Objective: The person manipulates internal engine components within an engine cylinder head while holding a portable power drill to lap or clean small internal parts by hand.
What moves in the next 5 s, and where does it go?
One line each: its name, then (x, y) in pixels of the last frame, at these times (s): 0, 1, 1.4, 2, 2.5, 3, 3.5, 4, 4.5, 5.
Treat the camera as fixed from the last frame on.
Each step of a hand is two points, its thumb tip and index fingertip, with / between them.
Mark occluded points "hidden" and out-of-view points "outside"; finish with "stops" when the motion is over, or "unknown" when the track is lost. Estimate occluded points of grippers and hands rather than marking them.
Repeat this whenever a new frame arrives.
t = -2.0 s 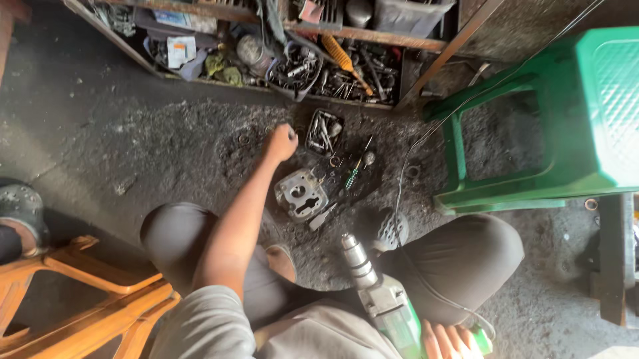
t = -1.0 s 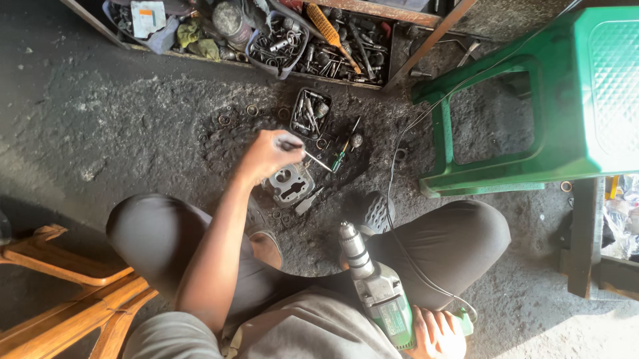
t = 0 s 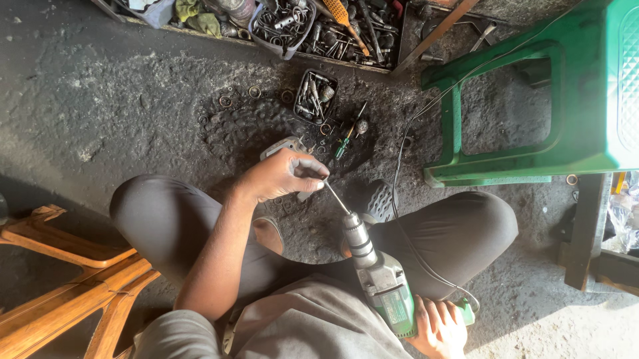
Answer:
green and silver power drill: (385, 283) (383, 279) (385, 280) (388, 276) (386, 277) (347, 226) (330, 224) (337, 224) (350, 236) (355, 253)
steel engine valve: (336, 196) (343, 191) (345, 190) (357, 183) (356, 182) (328, 117) (304, 141) (338, 123) (403, 129) (416, 159)
left hand: (321, 188)/(328, 176) (338, 201)/(353, 202) (343, 203)/(365, 202) (391, 226)/(381, 218) (386, 225)/(377, 215) (348, 176)/(349, 176) (330, 179)/(333, 188) (343, 178)/(350, 183) (378, 200)/(382, 205) (382, 231)/(381, 232)
right hand: (400, 319)/(418, 294) (399, 314)/(418, 292) (403, 313)/(419, 294) (405, 314)/(424, 301) (410, 315)/(421, 303) (353, 293)/(379, 245) (363, 271)/(362, 238) (373, 132)/(374, 119) (344, 123)/(335, 105) (357, 123)/(347, 112)

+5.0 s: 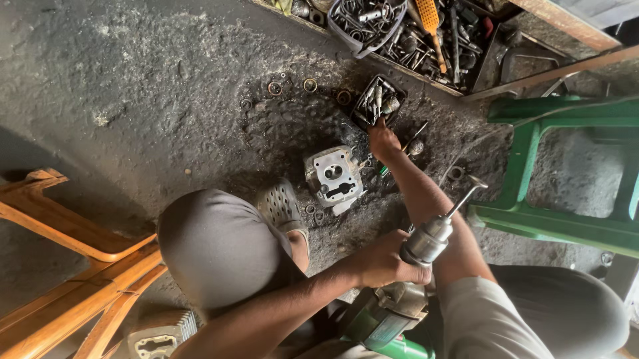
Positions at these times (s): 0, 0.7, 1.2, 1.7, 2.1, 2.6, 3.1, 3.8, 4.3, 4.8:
green and silver power drill: (394, 304) (360, 288) (364, 285) (367, 286) (366, 285) stops
steel engine valve: (463, 198) (388, 182) (378, 169) (378, 171) (382, 167) (383, 166) (385, 163) (389, 163) stops
small dark piece of sandpaper: hidden (408, 163) (373, 158) (370, 159) (377, 157) (379, 157) (378, 153) (382, 154) stops
left hand: (426, 281)/(423, 280) (370, 261)/(380, 251) (370, 251)/(384, 241) (371, 252)/(379, 246) (372, 252)/(381, 246) (372, 252)/(380, 246) (373, 249)/(381, 242) stops
right hand: (378, 142)/(367, 130) (420, 164)/(411, 150) (368, 165)/(365, 147) (365, 165)/(364, 152) (370, 159)/(363, 157) (372, 159)/(365, 154) (371, 156)/(366, 150) (373, 156)/(368, 150) stops

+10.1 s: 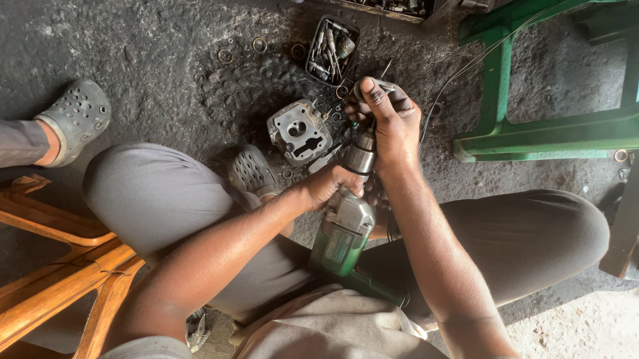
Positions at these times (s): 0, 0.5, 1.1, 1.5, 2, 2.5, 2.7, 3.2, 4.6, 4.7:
right hand: (368, 83)/(364, 85) (360, 91)/(357, 92) (363, 91)/(359, 96) (365, 89)/(363, 95) (368, 89)/(363, 100) (367, 87)/(359, 95) (368, 86)/(359, 96) (369, 85)/(362, 96) (362, 86)/(355, 87) (362, 87)/(356, 89)

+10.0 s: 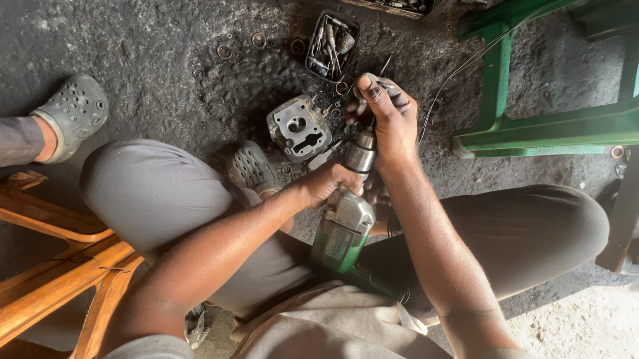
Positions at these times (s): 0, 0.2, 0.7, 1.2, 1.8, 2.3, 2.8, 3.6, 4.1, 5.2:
steel engine valve: (381, 93) (375, 95) (376, 94) (372, 95) (374, 96) (368, 103) (365, 99) (362, 113) (358, 122) (361, 109)
small dark piece of sandpaper: (362, 84) (366, 79) (380, 83) (379, 85) (379, 82) (378, 84) (377, 82) (382, 90) (372, 97) (363, 96)
left hand: (359, 187)/(365, 181) (356, 188)/(365, 181) (354, 188)/(365, 182) (353, 189)/(368, 178) (351, 192)/(368, 180) (349, 193)/(367, 178) (349, 191)/(363, 183) (344, 202)/(356, 192) stops
right hand: (364, 80)/(359, 85) (361, 83)/(356, 80) (354, 88)/(363, 87) (360, 91)/(369, 82) (360, 91)/(372, 71) (400, 75)/(370, 69) (393, 83)/(371, 68) (411, 77)/(379, 84) (370, 97)/(361, 98) (337, 115)/(347, 113)

